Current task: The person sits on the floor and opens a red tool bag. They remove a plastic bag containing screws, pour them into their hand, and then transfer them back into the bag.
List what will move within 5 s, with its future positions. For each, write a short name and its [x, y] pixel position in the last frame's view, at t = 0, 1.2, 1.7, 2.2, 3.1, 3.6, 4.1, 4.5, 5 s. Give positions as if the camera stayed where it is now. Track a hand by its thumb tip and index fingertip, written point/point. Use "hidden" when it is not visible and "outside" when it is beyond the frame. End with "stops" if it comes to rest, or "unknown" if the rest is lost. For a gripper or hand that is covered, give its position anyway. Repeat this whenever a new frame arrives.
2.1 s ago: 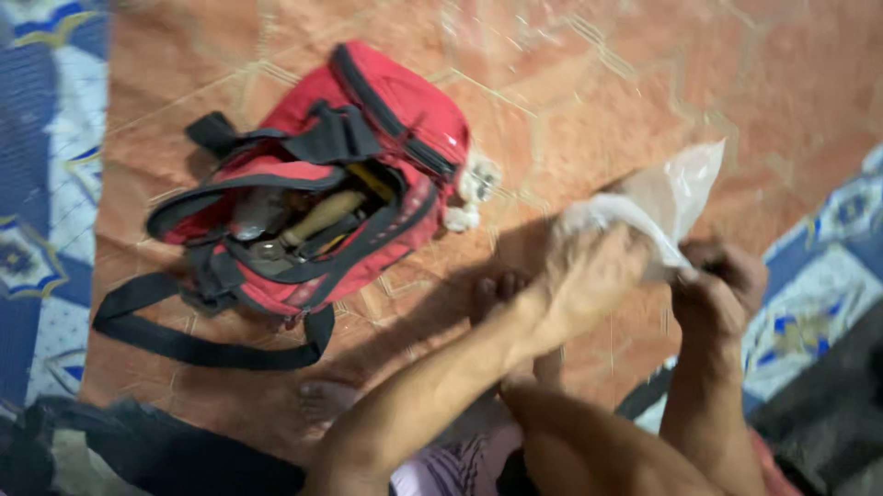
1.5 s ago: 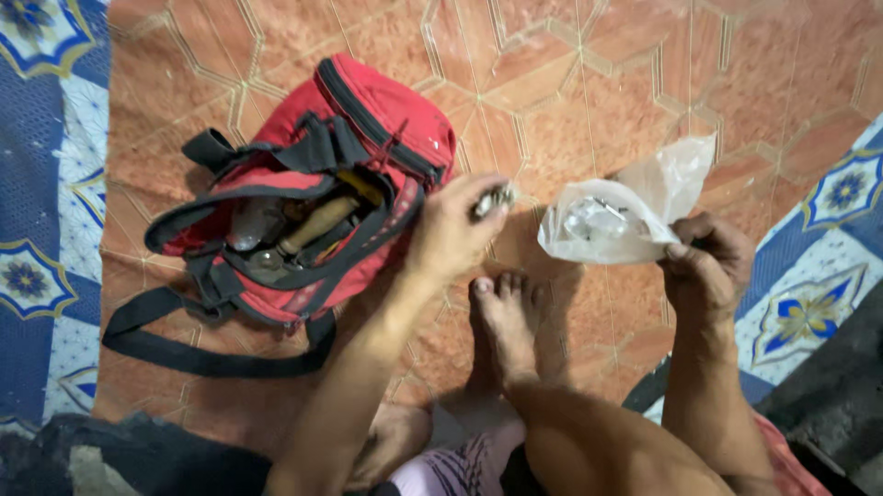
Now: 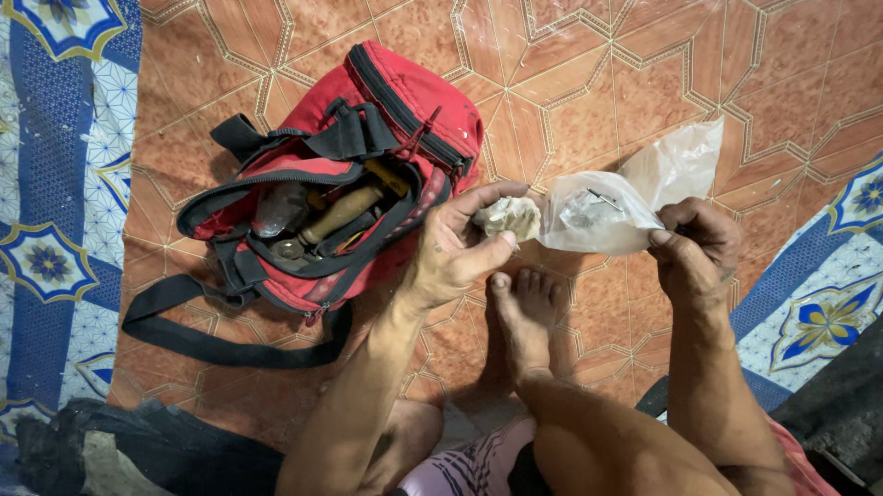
large white translucent plastic bag: [628, 196] [626, 194] [630, 194] [625, 190] [668, 126] [641, 93] [612, 100] stops
small clear bag of screws: [279, 209] [279, 209] [279, 209] [279, 209] [279, 209] [279, 209] [285, 213] [290, 217] [342, 234]
left hand: [511, 238]/[525, 191] [515, 238]/[505, 193] [509, 243]/[506, 195] [521, 239]/[525, 198] [656, 209]/[653, 174] [367, 236]/[343, 222] [273, 176]/[273, 174] [249, 185]/[242, 185] [302, 231]/[302, 226]
right hand: [663, 237]/[669, 237] [660, 230]/[666, 233] [663, 230]/[666, 233] [656, 231]/[663, 232] [704, 230]/[705, 221] [596, 285]/[588, 252] [370, 172]/[367, 158] [363, 186]/[356, 171] [370, 259]/[356, 233]

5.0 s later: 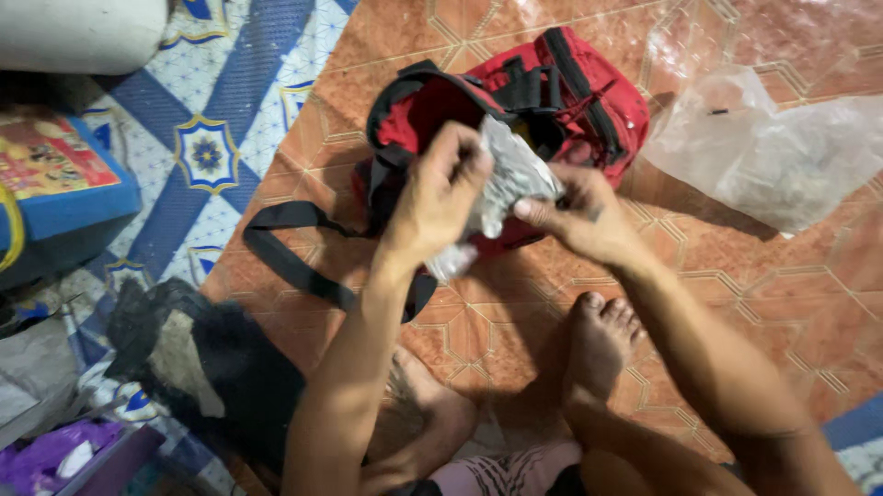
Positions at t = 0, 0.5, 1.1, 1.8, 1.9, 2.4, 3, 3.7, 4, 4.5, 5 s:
small clear bag of screws: [499, 182] [626, 231] [644, 253] [693, 264] [696, 262] [695, 251] [674, 253] [665, 252] stops
left hand: [487, 156]/[480, 157] [620, 234]/[609, 198] [586, 275]/[581, 241] [688, 274]/[677, 248] [694, 264]/[675, 246] [701, 295]/[690, 286] [663, 288]/[655, 261] [637, 290]/[628, 269] [641, 264]/[649, 239] [649, 249]/[642, 233] [655, 252]/[641, 232]
right hand: [517, 211]/[509, 187] [634, 259]/[637, 244] [683, 295]/[687, 292] [716, 308]/[699, 320] [726, 307]/[707, 324] [719, 279]/[725, 294] [684, 283]/[686, 295] [661, 285]/[682, 291] [665, 290]/[666, 275] [690, 286]/[685, 289] [696, 260]/[700, 254]

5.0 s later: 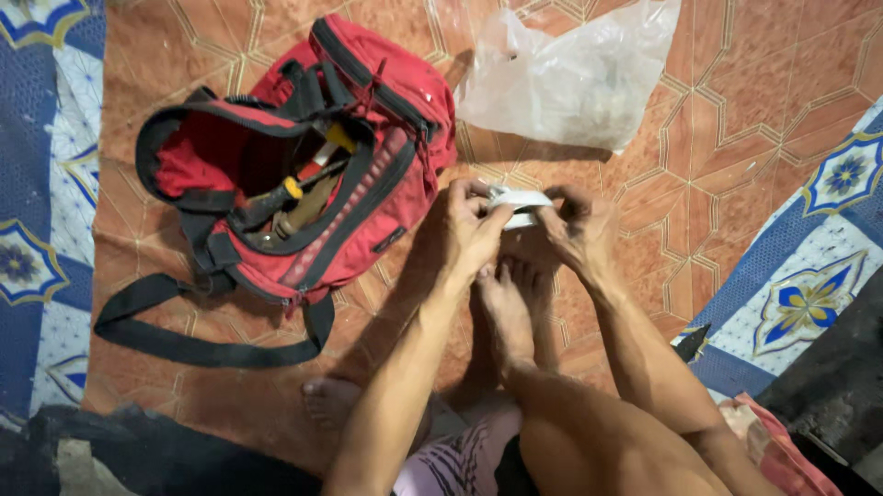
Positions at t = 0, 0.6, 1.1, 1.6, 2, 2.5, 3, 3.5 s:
small clear bag of screws: [516, 205] [520, 192] [518, 196] [517, 192] [512, 186] [499, 185] [497, 186] [487, 181]
left hand: [509, 206]/[491, 191] [506, 211]/[515, 184] [505, 210]/[514, 193] [511, 202]/[510, 184] [500, 187]/[500, 174] [497, 220]/[490, 213] [489, 227]/[491, 197] [479, 205]/[471, 193]
right hand: [544, 202]/[548, 195] [521, 207]/[541, 188] [535, 200]/[530, 188] [529, 190]/[519, 185] [524, 191]/[516, 180] [565, 195]/[556, 202] [546, 204]/[531, 207] [502, 225]/[503, 191]

